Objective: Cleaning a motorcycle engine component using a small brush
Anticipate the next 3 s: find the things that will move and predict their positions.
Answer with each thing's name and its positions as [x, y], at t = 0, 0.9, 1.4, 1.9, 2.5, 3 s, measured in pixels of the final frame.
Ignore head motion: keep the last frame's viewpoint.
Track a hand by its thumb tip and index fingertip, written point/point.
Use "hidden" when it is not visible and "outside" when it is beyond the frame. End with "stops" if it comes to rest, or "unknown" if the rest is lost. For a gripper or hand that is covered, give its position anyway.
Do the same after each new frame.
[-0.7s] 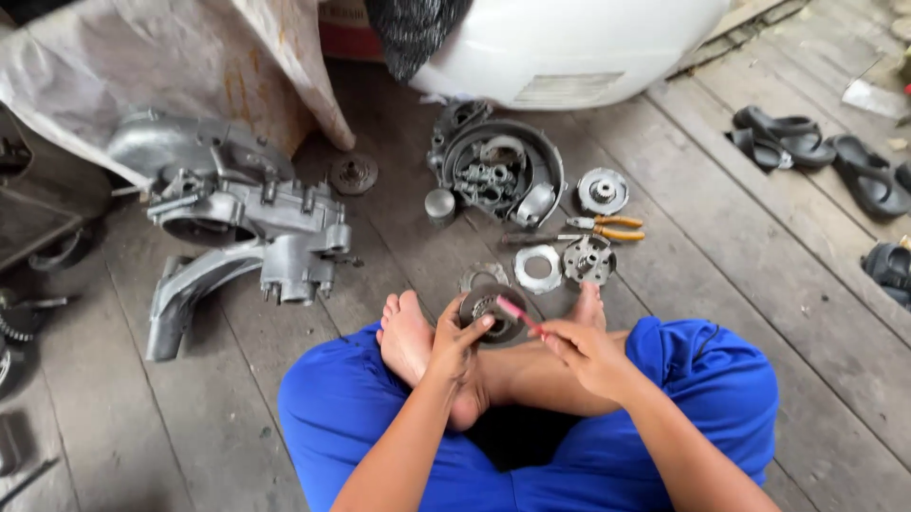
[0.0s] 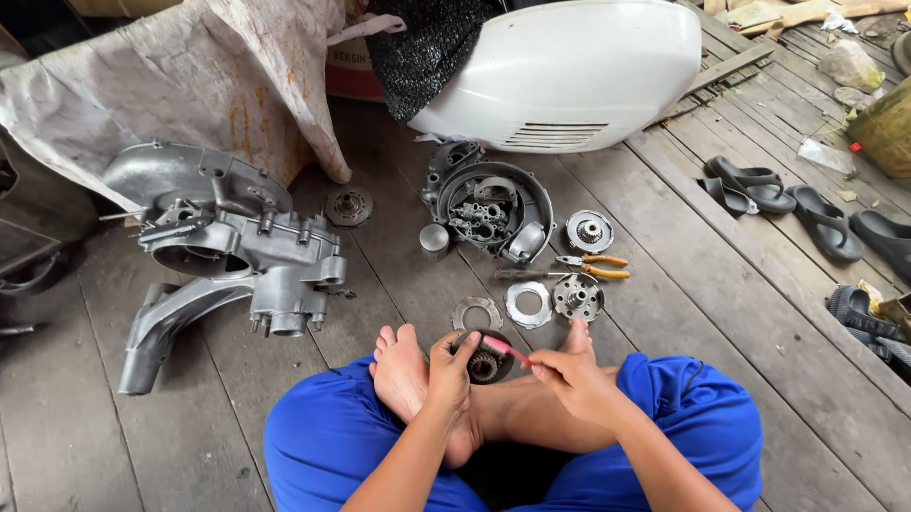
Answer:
left hand: [476, 333]/[471, 336] [506, 352]/[487, 322] [505, 357]/[473, 316] stops

